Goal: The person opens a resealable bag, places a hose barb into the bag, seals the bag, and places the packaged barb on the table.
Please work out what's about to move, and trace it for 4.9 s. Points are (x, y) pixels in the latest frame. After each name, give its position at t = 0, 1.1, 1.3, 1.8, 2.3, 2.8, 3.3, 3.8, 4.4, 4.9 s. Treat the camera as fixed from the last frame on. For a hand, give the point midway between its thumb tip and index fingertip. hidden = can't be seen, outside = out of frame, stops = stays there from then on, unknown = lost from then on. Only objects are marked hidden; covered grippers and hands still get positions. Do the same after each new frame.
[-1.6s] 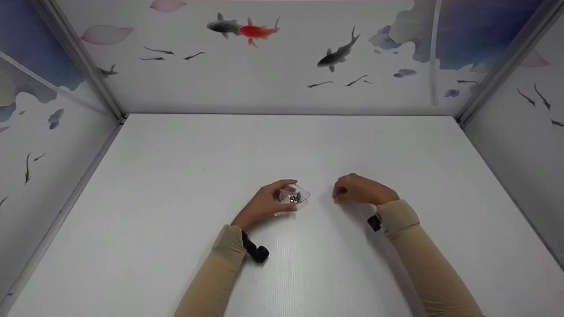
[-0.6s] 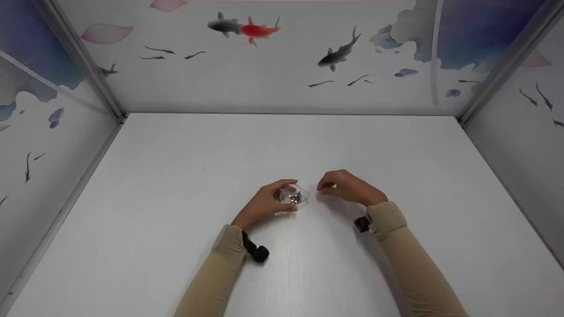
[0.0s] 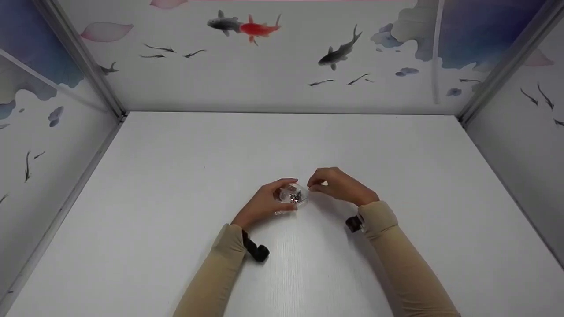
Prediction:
clear resealable bag of metal fittings: (292, 197) (291, 198) (291, 197) (289, 200) (290, 200) (292, 199) (291, 203) (293, 195) (307, 187) (308, 189)
left hand: (301, 194) (302, 194) (302, 194) (298, 183) (295, 181) (303, 182) (297, 183) (294, 170) (298, 167) (300, 172)
right hand: (313, 190) (305, 193) (304, 193) (307, 195) (307, 211) (307, 215) (310, 208) (319, 186) (329, 168) (332, 172)

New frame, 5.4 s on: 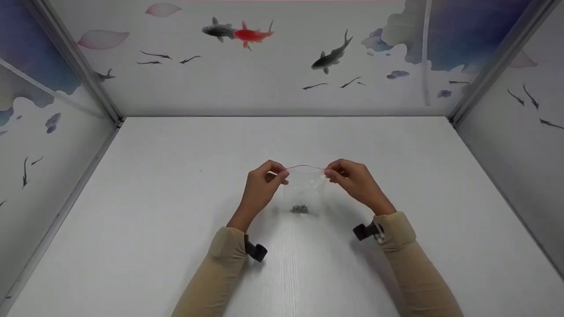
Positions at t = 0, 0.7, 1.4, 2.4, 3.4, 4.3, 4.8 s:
left hand: (293, 173) (292, 174) (298, 176) (299, 176) (302, 175) (306, 175) (307, 176)
right hand: (329, 175) (327, 176) (323, 180) (321, 179) (317, 178) (312, 178) (309, 179)

